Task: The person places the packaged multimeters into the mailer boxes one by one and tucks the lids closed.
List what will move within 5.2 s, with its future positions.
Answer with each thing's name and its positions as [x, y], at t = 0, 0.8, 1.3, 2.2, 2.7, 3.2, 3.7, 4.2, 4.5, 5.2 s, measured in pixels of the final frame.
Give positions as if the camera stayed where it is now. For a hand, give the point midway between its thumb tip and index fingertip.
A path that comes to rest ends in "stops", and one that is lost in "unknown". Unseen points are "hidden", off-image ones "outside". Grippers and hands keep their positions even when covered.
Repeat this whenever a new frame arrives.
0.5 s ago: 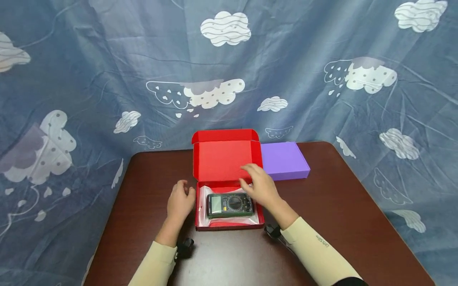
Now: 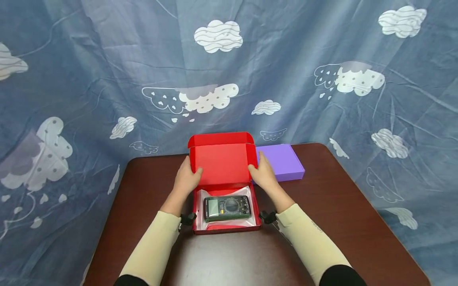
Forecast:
red mailer box: [224, 187] [223, 187] [224, 189] [224, 205] [224, 209] [225, 211] stops
left hand: [204, 163] [205, 163] [195, 169] [189, 189] [198, 205] [201, 211] stops
right hand: [265, 157] [256, 162] [267, 165] [277, 181] [267, 204] [264, 211] [266, 213] [265, 215] [266, 216] [269, 229]

